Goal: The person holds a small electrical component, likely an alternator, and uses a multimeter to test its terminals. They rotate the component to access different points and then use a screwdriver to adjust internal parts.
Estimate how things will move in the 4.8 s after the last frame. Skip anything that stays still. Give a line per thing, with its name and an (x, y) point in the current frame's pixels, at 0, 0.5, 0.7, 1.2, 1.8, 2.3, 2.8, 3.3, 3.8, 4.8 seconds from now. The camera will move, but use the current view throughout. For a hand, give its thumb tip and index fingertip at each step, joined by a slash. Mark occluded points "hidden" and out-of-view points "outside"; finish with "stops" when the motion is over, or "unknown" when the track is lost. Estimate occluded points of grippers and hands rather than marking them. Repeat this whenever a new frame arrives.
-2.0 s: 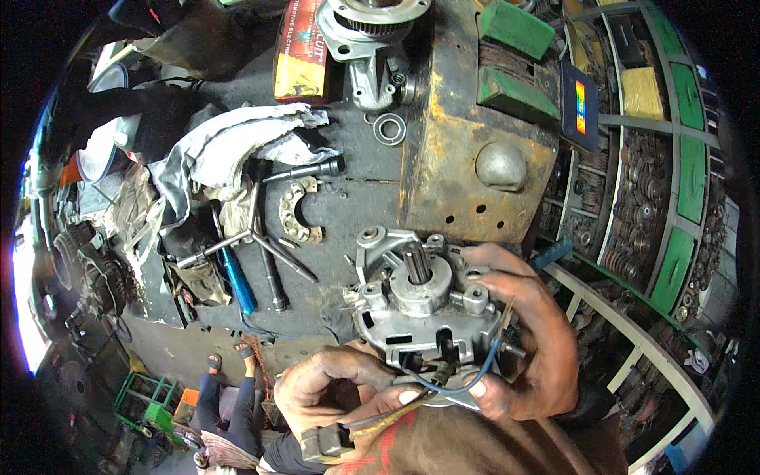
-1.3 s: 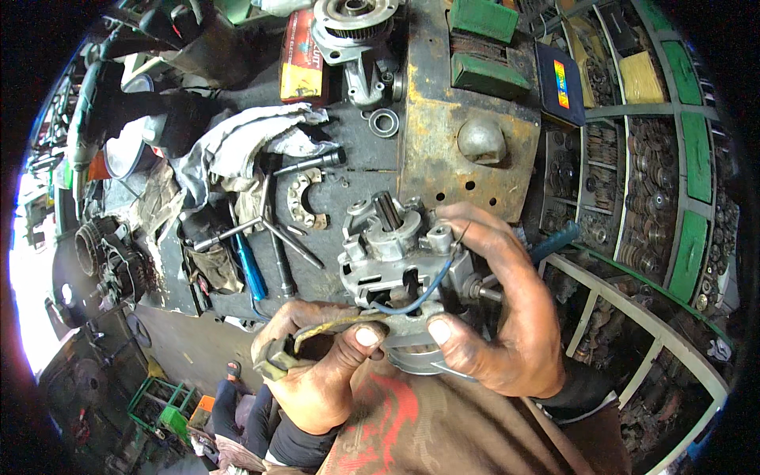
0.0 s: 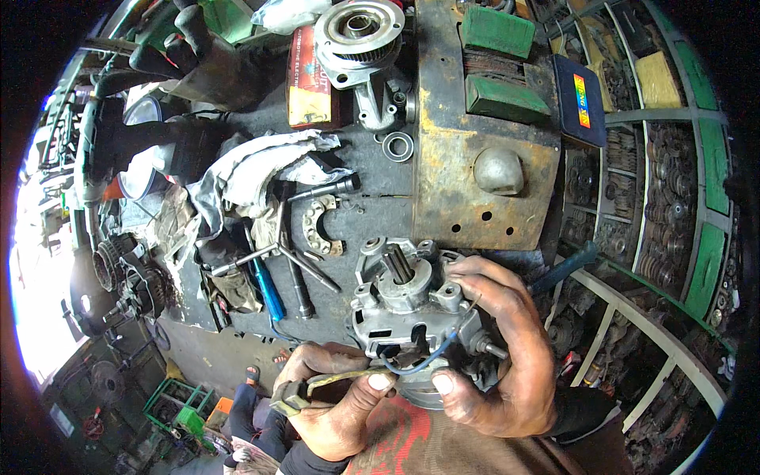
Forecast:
silver alternator with splined shaft: (413, 323) (415, 328) (423, 332) (430, 340) (429, 336) (427, 344) (426, 338) (423, 339) (422, 339) (418, 316)
gray brush holder plate with wires and plug: (412, 373) (420, 365) (424, 348) (427, 340) (432, 338) (427, 344) (427, 341) (426, 344) (427, 349) (428, 391)
left hand: (386, 376)/(351, 371) (417, 375)/(380, 316) (429, 365)/(409, 317) (435, 352)/(413, 304) (442, 353)/(422, 305) (443, 352)/(417, 309) (446, 355)/(392, 304) (439, 358)/(389, 321) (444, 360)/(397, 321) (394, 396)/(398, 360)
right hand: (434, 383)/(461, 279) (440, 378)/(462, 278) (450, 360)/(462, 273) (451, 356)/(463, 263) (455, 354)/(476, 253) (439, 370)/(466, 264) (451, 365)/(454, 307) (452, 366)/(452, 317) (451, 370)/(458, 316) (449, 413)/(447, 363)

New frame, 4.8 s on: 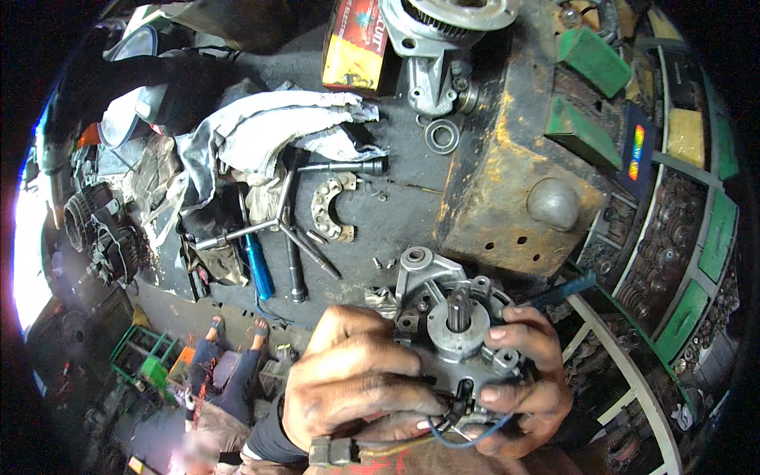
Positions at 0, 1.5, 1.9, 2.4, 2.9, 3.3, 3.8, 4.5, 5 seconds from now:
silver alternator with splined shaft: (454, 347) (454, 353) (457, 344) (459, 387) (445, 461) (417, 465) (420, 464) (428, 439) (446, 418)
gray brush holder plate with wires and plug: (457, 425) (453, 432) (453, 425) (447, 458) outside outside outside outside (432, 470)
left hand: (421, 426)/(436, 398) (421, 427)/(381, 421) (429, 402)/(383, 298) (441, 446)/(386, 329) outside/(357, 415) outside/(358, 386) outside/(354, 378) outside/(373, 354) (423, 462)/(373, 367)
right hand: (466, 439)/(481, 402) (461, 461)/(490, 431) (458, 444)/(516, 368) outside/(527, 326) outside/(513, 435) outside outside outside/(470, 452) (457, 466)/(484, 411)

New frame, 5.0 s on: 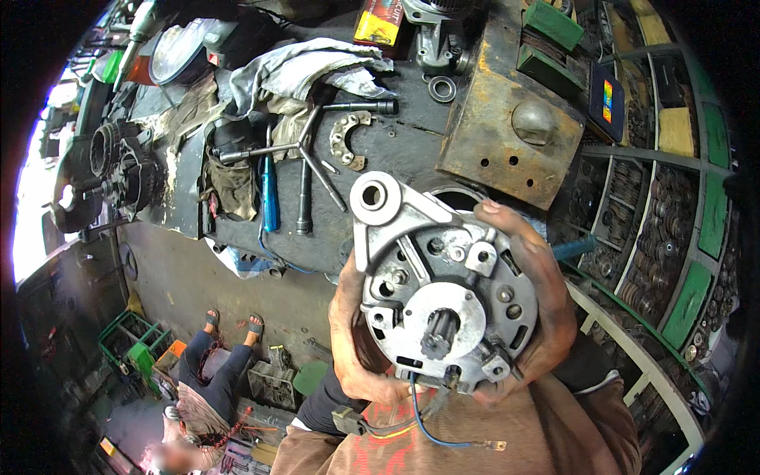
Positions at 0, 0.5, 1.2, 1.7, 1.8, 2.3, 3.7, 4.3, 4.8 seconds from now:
silver alternator with splined shaft: (451, 299) (465, 273) (450, 246) (446, 245) (447, 244) (444, 245) (444, 243) (434, 226) (431, 211)
gray brush holder plate with wires and plug: (435, 385) (456, 359) (455, 335) (465, 335) (466, 334) hidden (448, 330) (435, 318) (443, 300)
left hand: (422, 393)/(372, 240) (441, 361)/(372, 216) (442, 345)/(367, 204) (439, 355)/(452, 335) (443, 359)/(453, 331) (443, 355)/(454, 327) (441, 348)/(323, 251) (428, 328)/(366, 216) (426, 320)/(373, 203)
right hand: (466, 395)/(494, 241) (486, 386)/(519, 202) (485, 358)/(493, 169) (488, 355)/(487, 176) (489, 354)/(487, 176) (488, 355)/(484, 178) (492, 356)/(484, 174) (474, 343)/(477, 144) (471, 351)/(472, 123)

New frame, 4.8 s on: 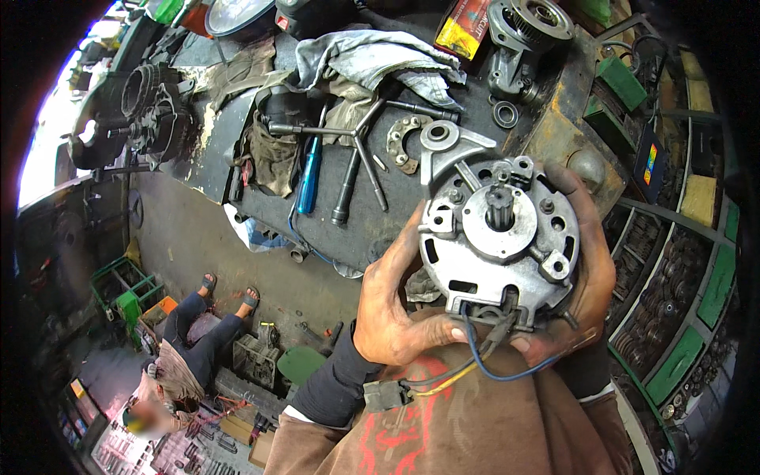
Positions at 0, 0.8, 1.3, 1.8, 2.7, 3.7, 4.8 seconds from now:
silver alternator with splined shaft: (496, 237) (498, 235) (496, 231) (490, 241) (498, 254) (515, 290) (532, 251)
gray brush holder plate with wires and plug: (489, 323) (492, 319) (482, 316) (480, 333) (489, 344) (521, 280) (532, 244)
left hand: (472, 340)/(429, 211) (465, 323)/(465, 285) (462, 319)/(456, 305) (464, 347)/(460, 335) (477, 361)/(414, 205) (524, 300)/(455, 202) (531, 251)/(468, 179)
right hand: (506, 375)/(550, 166) (520, 374)/(545, 157) (507, 364)/(543, 161) (497, 362)/(542, 182) (507, 365)/(543, 183) (563, 320)/(557, 216) (566, 276)/(567, 202)

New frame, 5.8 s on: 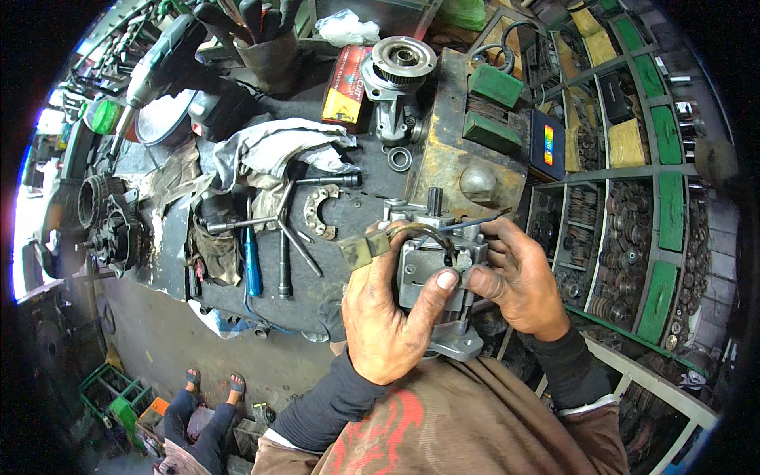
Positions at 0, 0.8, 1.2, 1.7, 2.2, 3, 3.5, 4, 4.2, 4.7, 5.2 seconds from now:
silver alternator with splined shaft: (436, 273) (431, 276) (433, 279) (432, 282) (431, 281) (421, 296) stops
gray brush holder plate with wires and plug: (432, 270) (429, 269) (431, 267) (436, 273) (436, 274) (441, 277) (502, 309) (459, 308) (445, 295) (444, 292) (438, 271)
left hand: (451, 276)/(405, 227) (444, 275)/(400, 225) (447, 278)/(403, 225) (448, 294)/(411, 228) (434, 291)/(402, 245) (447, 334)/(405, 253) (428, 245)/(430, 222) (380, 297)/(387, 273) (386, 308)/(387, 278) (420, 291)/(399, 274) (410, 266)/(400, 265)
right hand: (467, 280)/(469, 227) (460, 280)/(465, 222) (461, 281)/(470, 222) (466, 299)/(470, 249) (457, 304)/(469, 248) (505, 276)/(476, 226) (527, 279)/(474, 261) (460, 295)/(422, 266) (446, 275)/(413, 248) (434, 269)/(414, 253) (474, 300)/(460, 219)

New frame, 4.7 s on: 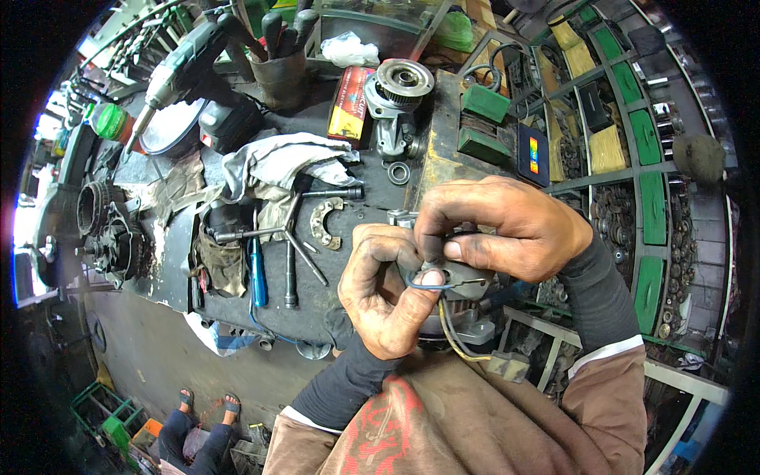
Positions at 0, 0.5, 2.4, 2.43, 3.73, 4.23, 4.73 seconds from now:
silver alternator with splined shaft: (445, 298) (445, 298) (433, 277) (431, 274) (438, 247) (439, 254) (437, 248)
gray brush holder plate with wires and plug: (457, 278) (450, 262) (456, 275) (456, 275) (451, 283) (447, 285) (446, 277)
left hand: (436, 279)/(415, 267) (426, 258)/(415, 259) (437, 301)/(418, 251) (436, 302)/(418, 245) (419, 299)/(415, 282) (424, 304)/(410, 280) (424, 294)/(408, 261)
right hand: (449, 256)/(430, 244) (483, 283)/(466, 216) (478, 298)/(472, 251) (477, 300)/(471, 253) (464, 313)/(469, 273) (456, 318)/(466, 274) (462, 305)/(468, 255)

